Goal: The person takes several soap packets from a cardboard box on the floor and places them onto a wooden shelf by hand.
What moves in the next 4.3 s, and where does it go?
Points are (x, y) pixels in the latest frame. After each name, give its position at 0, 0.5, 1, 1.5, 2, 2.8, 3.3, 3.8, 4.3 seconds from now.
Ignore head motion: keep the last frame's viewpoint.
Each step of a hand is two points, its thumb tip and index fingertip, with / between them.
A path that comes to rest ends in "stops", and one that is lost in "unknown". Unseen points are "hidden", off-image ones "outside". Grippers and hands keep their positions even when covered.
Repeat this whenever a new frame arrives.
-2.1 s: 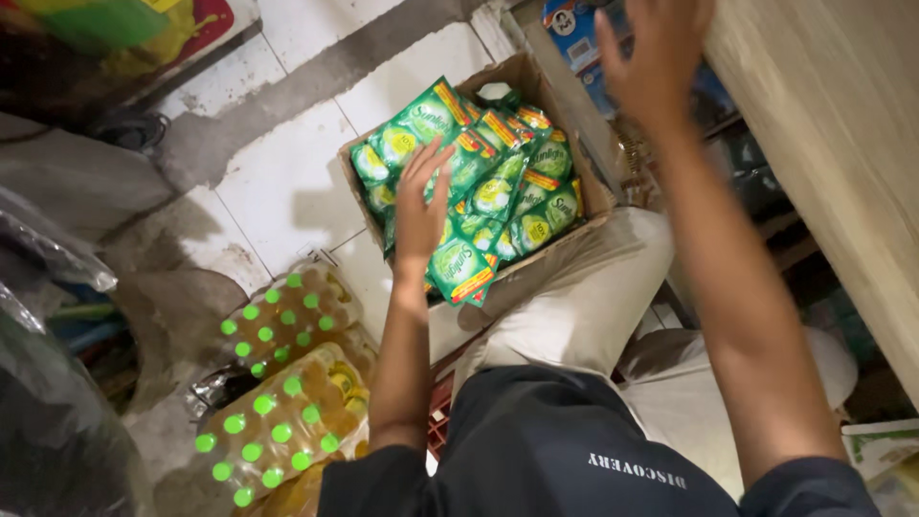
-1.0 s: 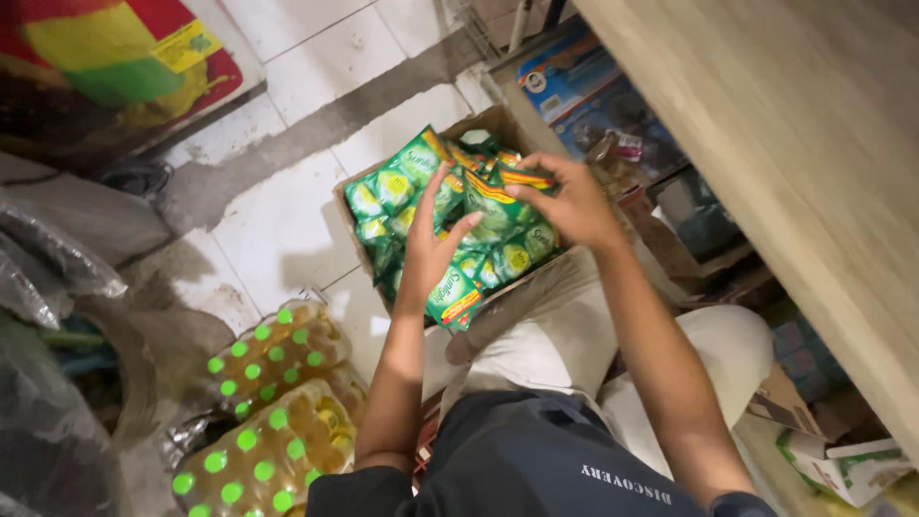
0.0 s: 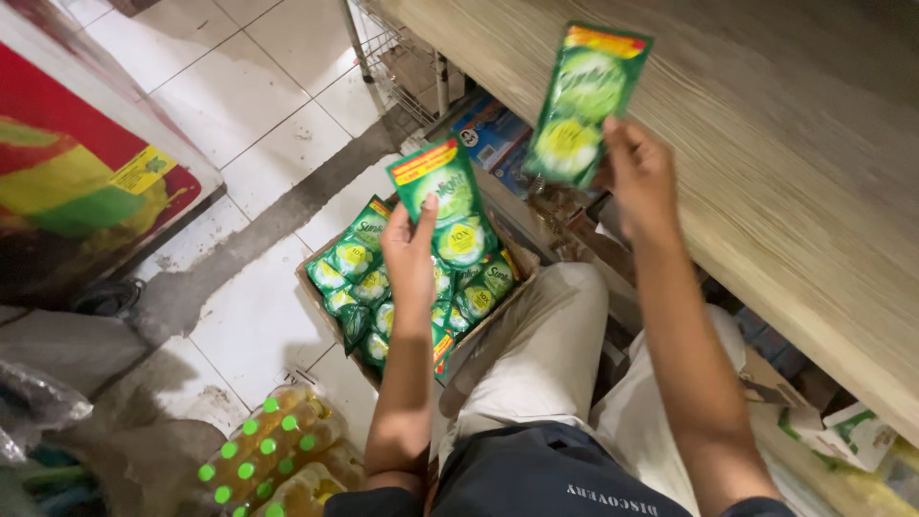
green Sunlight soap packet: (445, 204) (488, 186) (495, 158) outside outside outside outside stops
green Sunlight soap packet: (586, 105) (659, 86) (659, 86) (659, 86) (659, 86) (659, 86) (659, 86) (659, 86) (649, 90)
left hand: (431, 200)/(437, 188) (455, 189)/(463, 176) (466, 167)/(475, 149) (473, 30)/outside (494, 45)/(453, 4) (485, 46)/(452, 0) (490, 45)/(459, 8) (564, 122)/(563, 79) (630, 141)/(625, 110)
right hand: (611, 125)/(593, 136) (549, 220)/(551, 166) (528, 196)/(525, 189) (550, 22)/(542, 31) outside outside (493, 43)/(509, 16) (638, 137)/(668, 97) (667, 138)/(670, 116)

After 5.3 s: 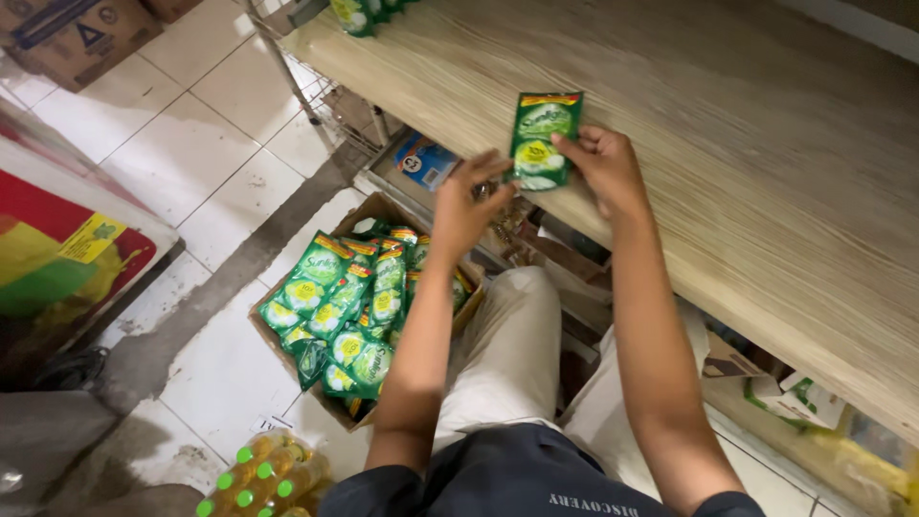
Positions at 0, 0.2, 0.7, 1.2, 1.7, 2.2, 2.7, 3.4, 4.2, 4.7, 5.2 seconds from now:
green Sunlight soap packet: (544, 141) (534, 141) (436, 83) outside outside outside outside outside stops
left hand: (514, 186)/(506, 156) (509, 186)/(499, 157) (397, 119)/(396, 103) (365, 51)/(319, 2) (361, 40)/outside (360, 28)/outside (367, 21)/outside (368, 30)/outside (359, 43)/outside (360, 48)/outside (361, 54)/(337, 6)
right hand: (555, 140)/(558, 134) (550, 140)/(548, 140) (449, 105)/(446, 109) (367, 16)/(370, 15) (370, 15)/outside (379, 10)/outside (387, 11)/outside (412, 22)/outside (426, 10)/outside (433, 6)/outside (422, 7)/outside

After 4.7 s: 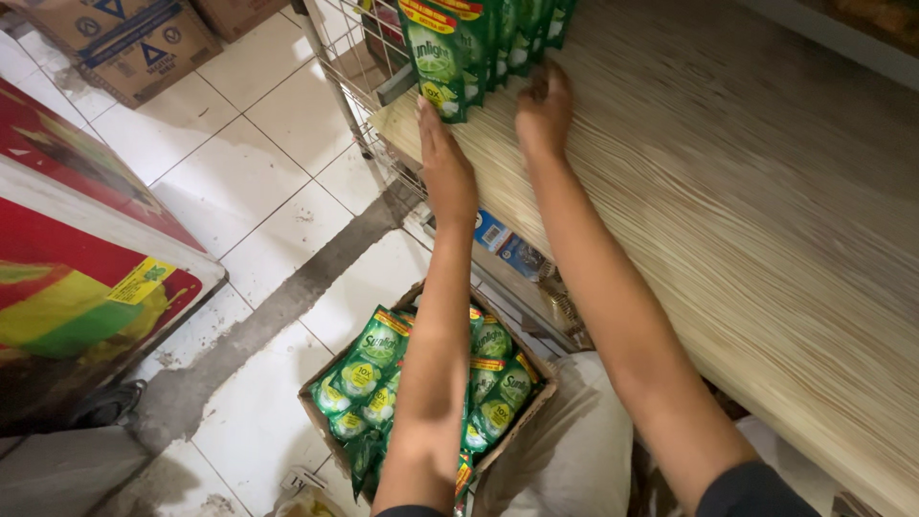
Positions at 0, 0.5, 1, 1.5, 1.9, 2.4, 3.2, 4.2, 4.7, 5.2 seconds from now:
bunch of green soap packets: hidden hidden hidden hidden hidden (496, 359) (484, 357) (491, 377) (494, 417) (488, 437)
left hand: (444, 144)/(424, 97) (443, 148)/(426, 101) (445, 141)/(425, 100) (453, 298)/(422, 272) (407, 476)/(402, 452) (468, 389)/(444, 371) (456, 418)/(444, 398) (404, 367)/(391, 355) (429, 393)/(388, 336) (413, 392)/(387, 326)
right hand: (525, 96)/(546, 56) (512, 96)/(531, 58) (507, 107)/(538, 62) (484, 300)/(482, 266) (497, 402)/(495, 383) (504, 395)/(502, 373) (468, 346)/(483, 338) (500, 359)/(504, 343) (498, 390)/(500, 370) (495, 418)/(494, 393)

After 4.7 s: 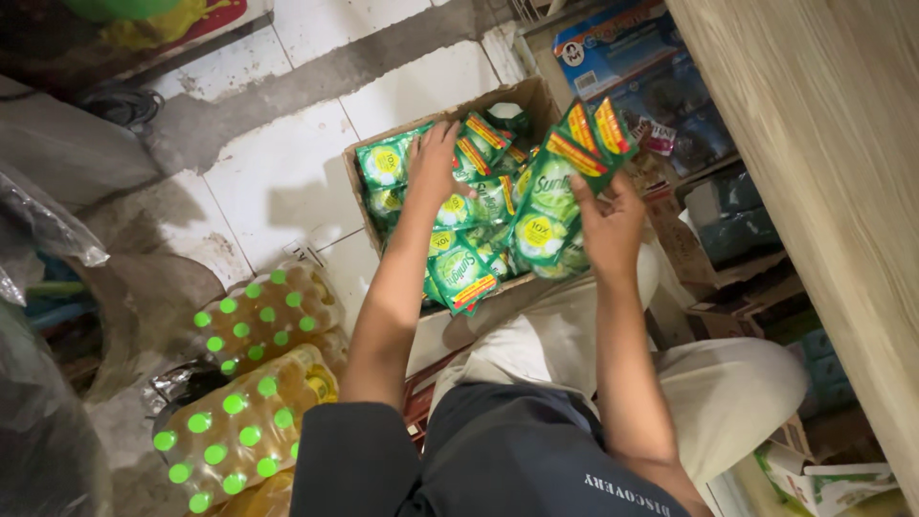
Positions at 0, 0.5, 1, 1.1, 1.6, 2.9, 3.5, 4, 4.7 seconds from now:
bunch of green soap packets: (569, 194) (551, 216) (548, 221) (551, 223) (561, 218) outside outside stops
bunch of green soap packets: (462, 169) (452, 171) (460, 185) (461, 187) (462, 176) outside outside outside outside
left hand: (472, 196)/(454, 121) (457, 189)/(453, 114) (477, 189)/(468, 128) (479, 189)/(466, 144) (479, 171)/(469, 154) outside outside outside outside
right hand: (574, 180)/(583, 162) (557, 209)/(562, 188) (558, 213)/(563, 195) (560, 214)/(563, 195) (573, 207)/(578, 192) outside outside outside outside

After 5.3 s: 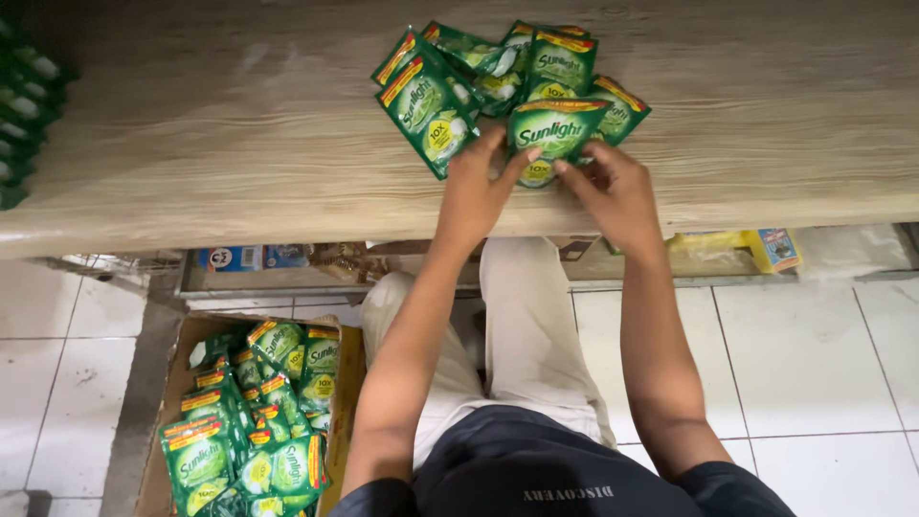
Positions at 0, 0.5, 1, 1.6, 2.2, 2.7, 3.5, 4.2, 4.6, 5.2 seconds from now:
green Sunlight soap packet: (551, 139) (541, 142) (461, 137) (188, 105) (144, 75) (73, 27) (79, 43) stops
left hand: (537, 150)/(519, 139) (516, 149)/(520, 141) (428, 163)/(425, 141) (121, 162)/(121, 146) (144, 177)/(124, 161) (136, 173)/(124, 156) (139, 166)/(125, 153) (294, 184)/(282, 158) (457, 183)/(400, 139) (436, 179)/(399, 145)
right hand: (561, 163)/(571, 162) (576, 148)/(575, 164) (487, 197)/(482, 166) (228, 143)/(235, 147) (177, 127)/(194, 111) (113, 83)/(118, 64) (172, 128)/(147, 88) (483, 145)/(490, 108) (476, 157)/(472, 127) (474, 160)/(471, 144)

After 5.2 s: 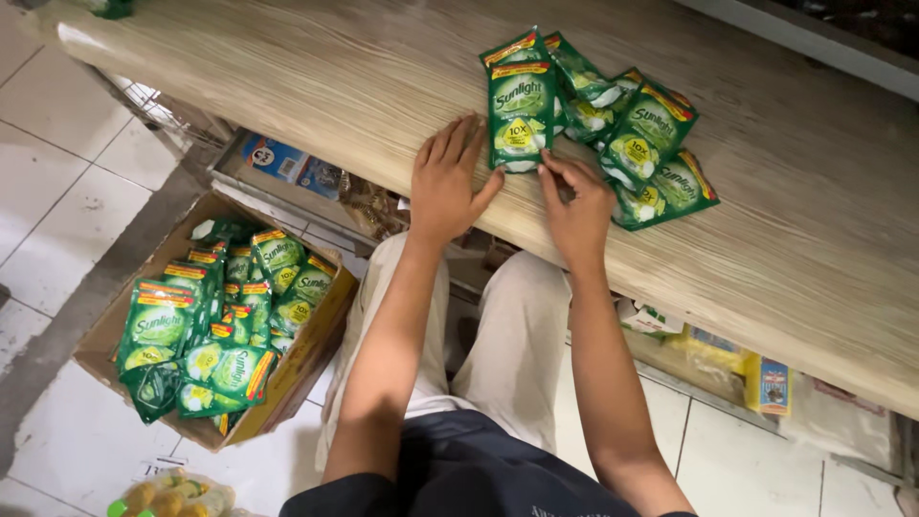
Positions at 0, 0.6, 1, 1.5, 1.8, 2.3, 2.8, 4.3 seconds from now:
green Sunlight soap packet: (520, 116) (519, 110) (528, 128) (437, 109) (392, 93) outside outside hidden
left hand: (500, 170)/(480, 125) (494, 167)/(484, 129) (480, 172)/(487, 137) (392, 128)/(396, 119) (331, 93)/(332, 80) (247, 70)/(221, 28) (243, 68)/(245, 44) (230, 55)/(242, 41)
right hand: (542, 169)/(546, 152) (538, 163)/(550, 147) (541, 151)/(543, 152) (460, 139)/(463, 134) (383, 120)/(392, 107) (278, 17)/(297, 23) outside (420, 124)/(432, 94)

